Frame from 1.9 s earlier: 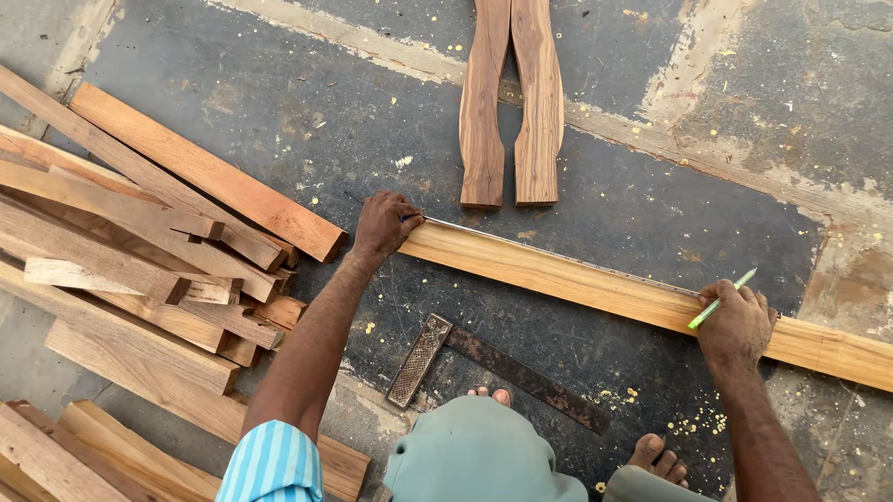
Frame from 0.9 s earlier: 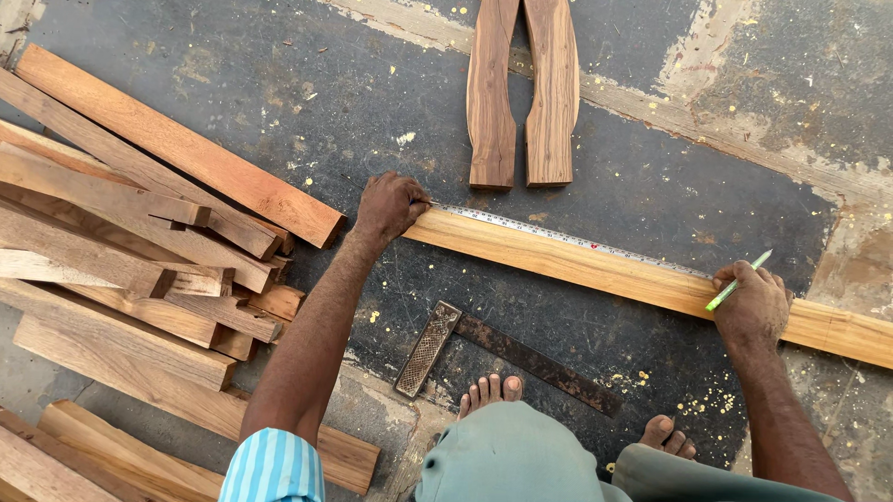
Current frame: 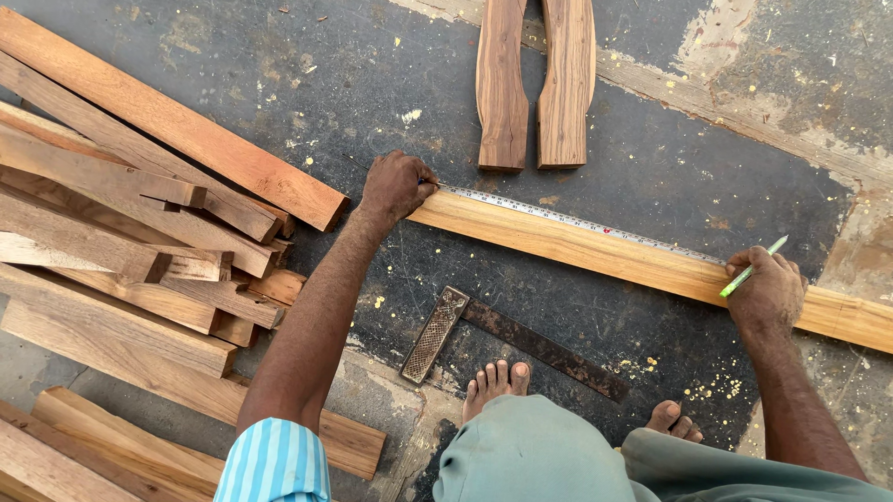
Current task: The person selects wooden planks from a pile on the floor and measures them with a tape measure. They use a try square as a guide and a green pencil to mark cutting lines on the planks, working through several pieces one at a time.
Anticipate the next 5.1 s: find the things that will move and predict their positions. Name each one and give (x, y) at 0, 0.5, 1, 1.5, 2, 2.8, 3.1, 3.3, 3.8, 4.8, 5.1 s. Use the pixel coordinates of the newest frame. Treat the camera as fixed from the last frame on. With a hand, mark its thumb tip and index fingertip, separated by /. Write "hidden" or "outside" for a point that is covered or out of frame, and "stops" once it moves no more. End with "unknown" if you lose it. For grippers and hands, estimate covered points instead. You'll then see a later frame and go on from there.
tape measure with blue case: (558, 218) (560, 217) (530, 228) (521, 226) (519, 230) (535, 231) (538, 234) stops
green pencil: (751, 268) (753, 268) (652, 325) (671, 264) (662, 268) (667, 315) (655, 302) (657, 303) (662, 305) stops
left hand: (437, 191)/(434, 185) (437, 192)/(434, 186) (408, 201)/(403, 193) (393, 197)/(385, 191) (390, 201)/(385, 195) (403, 198)/(398, 189) (401, 200)/(396, 193) stops
right hand: (731, 265)/(734, 272) (729, 265)/(735, 271) (640, 307)/(649, 300) (670, 266)/(666, 254) (659, 271)/(659, 254) (649, 292)/(642, 282) (627, 282)/(630, 274) (628, 282)/(632, 276) (634, 282)/(637, 276) (640, 283)/(644, 276) (640, 285)/(644, 277)

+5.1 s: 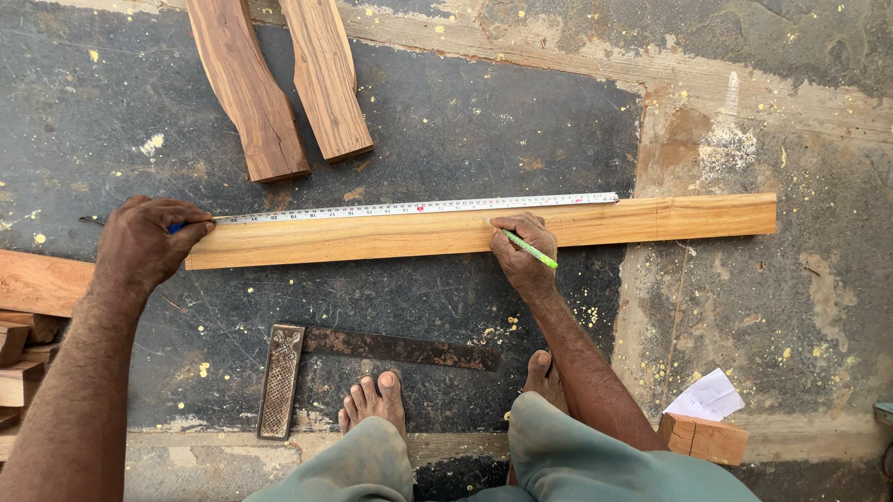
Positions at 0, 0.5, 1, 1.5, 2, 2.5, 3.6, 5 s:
tape measure with blue case: (393, 209) (393, 208) (311, 295) (367, 299) (408, 255) (504, 225) (359, 240) (450, 11)
green pencil: (525, 245) (567, 248) (560, 283) (455, 270) (454, 290) (527, 255) (426, 181) (769, 177)
curved dark wooden piece: (321, 42) (321, 42) (321, 42) (321, 42) (321, 42) (321, 42) (321, 42) (496, 53)
left hand: (211, 225)/(204, 220) (212, 226)/(206, 220) (265, 315)/(263, 313) (347, 319)/(349, 318) (409, 274)/(414, 278) (494, 239)/(491, 237) (353, 255)/(364, 266) (531, 106)/outside
right hand: (493, 233)/(495, 224) (532, 230)/(528, 220) (541, 257)/(536, 243) (419, 269)/(413, 256) (430, 289)/(425, 261) (495, 257)/(488, 238) (381, 193)/(393, 163) (762, 147)/(693, 130)

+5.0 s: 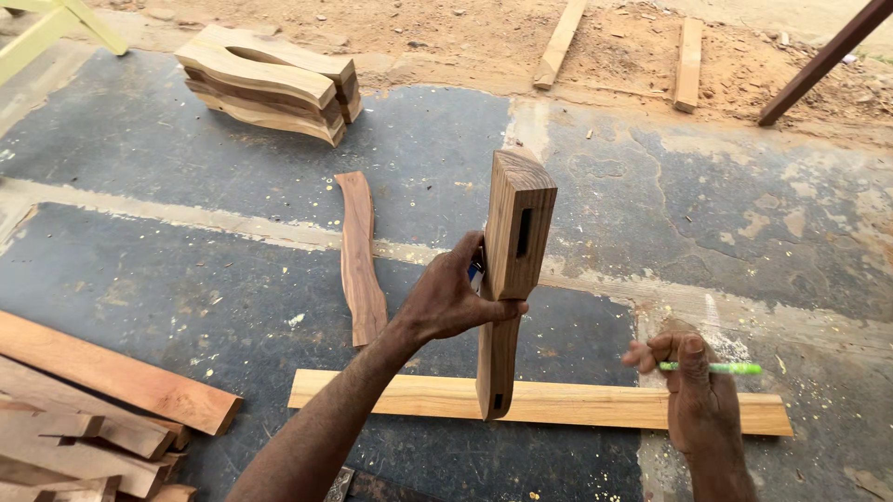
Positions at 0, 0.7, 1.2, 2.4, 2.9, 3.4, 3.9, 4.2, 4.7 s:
green pencil: (712, 368) (544, 273) (571, 261) (506, 341) (488, 380) (490, 384) (522, 396) (514, 397) (514, 397)
curved dark wooden piece: (505, 286) (492, 306) (514, 311) (438, 414) (414, 455) stops
left hand: (521, 315)/(496, 247) (518, 324)/(461, 291) (533, 336)/(484, 306) (467, 406)/(438, 367) (464, 373)/(437, 368) (477, 379)/(451, 378) (478, 376)/(456, 372) stops
right hand: (690, 345)/(653, 334) (565, 301)/(565, 275) (574, 285)/(572, 265) (516, 351)/(517, 339) (495, 391)/(498, 380) (498, 394)/(500, 385) (509, 385)/(504, 379) (497, 389)/(496, 376) (496, 389)/(497, 378)

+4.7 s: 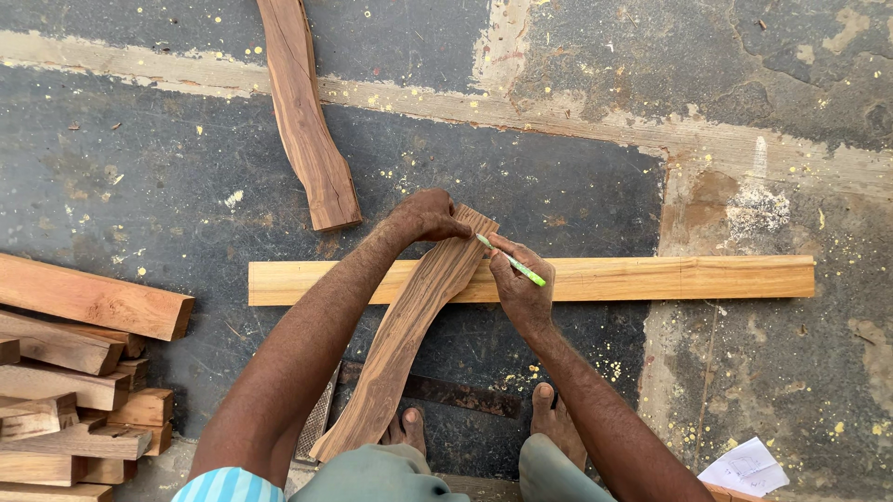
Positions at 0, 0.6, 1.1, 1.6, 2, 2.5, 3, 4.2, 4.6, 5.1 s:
tape measure with blue case: hidden hidden (470, 230) (463, 222) (450, 213) (255, 303) hidden hidden (353, 315) hidden
green pencil: (511, 261) (532, 277) (510, 257) (492, 261) (493, 261) (458, 257) (491, 146) (418, 280) stops
curved dark wooden piece: (400, 326) (401, 328) (401, 328) (402, 327) (402, 326) (407, 313) (426, 97) (431, 110) stops
curved dark wooden piece: (297, 109) (297, 109) (297, 109) (297, 109) (297, 109) (297, 109) (297, 109) (339, 198) (340, 194) (346, 189)
left hand: (472, 233)/(446, 230) (460, 266)/(473, 193) (454, 217)/(443, 216) (446, 217)/(437, 210) (447, 214)/(438, 207) (256, 322)/(256, 325) (346, 236)/(282, 222) (424, 308)/(370, 300) (369, 311)/(350, 293) (402, 283)/(367, 292)
right hand: (491, 254)/(492, 240) (514, 265)/(500, 265) (486, 261)/(495, 257) (466, 271)/(474, 275) (464, 272)/(483, 260) (480, 280)/(452, 235) (477, 177)/(509, 138) (423, 286)/(417, 276) (429, 285)/(427, 273) (430, 283)/(426, 271)

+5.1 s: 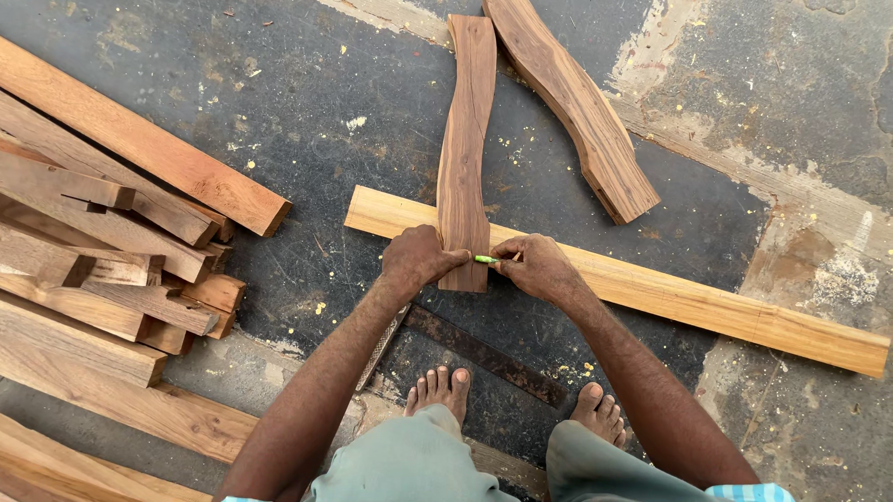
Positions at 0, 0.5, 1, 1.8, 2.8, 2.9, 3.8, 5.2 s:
tape measure with blue case: hidden hidden hidden hidden (455, 250) (455, 250) (455, 250) (502, 146)
green pencil: (487, 259) (518, 231) (524, 272) (522, 270) (521, 256) (521, 256) (491, 272) (567, 194)
curved dark wooden piece: (572, 100) (572, 100) (572, 100) (572, 100) (572, 100) (572, 100) (572, 100) (549, 72)
curved dark wooden piece: (462, 153) (462, 154) (461, 153) (463, 152) (462, 150) (462, 150) (462, 154) (489, 99)
left hand: (472, 260)/(432, 260) (473, 261)/(436, 257) (474, 261)/(434, 257) (475, 260)/(435, 254) (439, 254)/(424, 247) (439, 255)/(424, 249) (440, 259)/(430, 262) (488, 161)/(485, 166)
right hand: (497, 268)/(494, 256) (507, 248)/(507, 252) (505, 269)/(500, 258) (499, 269)/(496, 260) (495, 272)/(495, 265) (495, 272)/(495, 265) (480, 287)/(486, 279) (549, 220)/(563, 205)

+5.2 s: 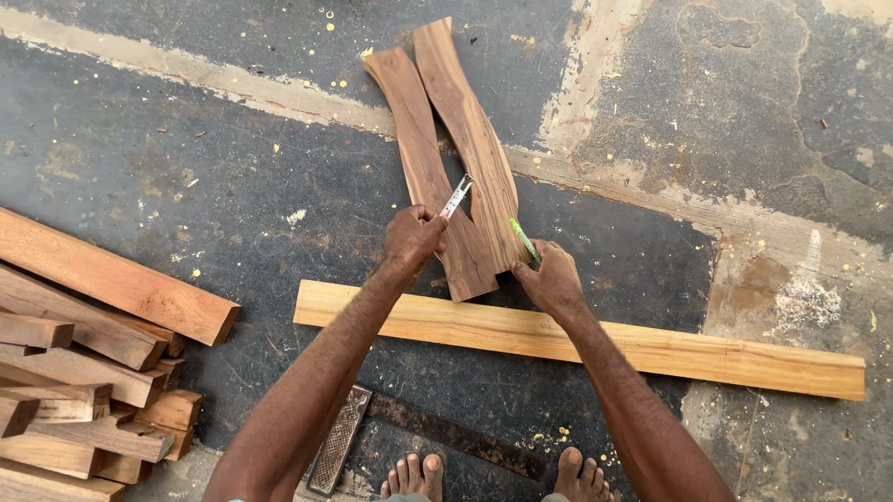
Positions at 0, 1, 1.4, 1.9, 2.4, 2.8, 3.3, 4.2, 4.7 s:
tape measure with blue case: (452, 204) (319, 289) (439, 343) (404, 338) (404, 308) (447, 334) (406, 362) (394, 307) (396, 306)
green pencil: (525, 240) (588, 323) (646, 354) (450, 336) (444, 302) (479, 328) (482, 363) (422, 307) (419, 307)
long pale straight plank: (569, 339) (567, 336) (647, 341) stops
curved dark wooden piece: (474, 139) (510, 166) stops
curved dark wooden piece: (424, 170) (454, 135) stops
left hand: (441, 221)/(439, 225) (313, 311)/(311, 320) (425, 347)/(417, 347) (393, 342)/(383, 335) (397, 309)/(396, 305) (430, 336)/(427, 329) (375, 361)/(366, 351) (406, 312)/(400, 304) (408, 313)/(400, 304)
right hand: (511, 268)/(523, 250) (600, 365)/(607, 310) (631, 368)/(639, 337) (444, 347)/(446, 331) (445, 312)/(449, 295) (482, 338)/(492, 333) (485, 374)/(493, 369) (430, 316)/(431, 306) (423, 315)/(424, 307)

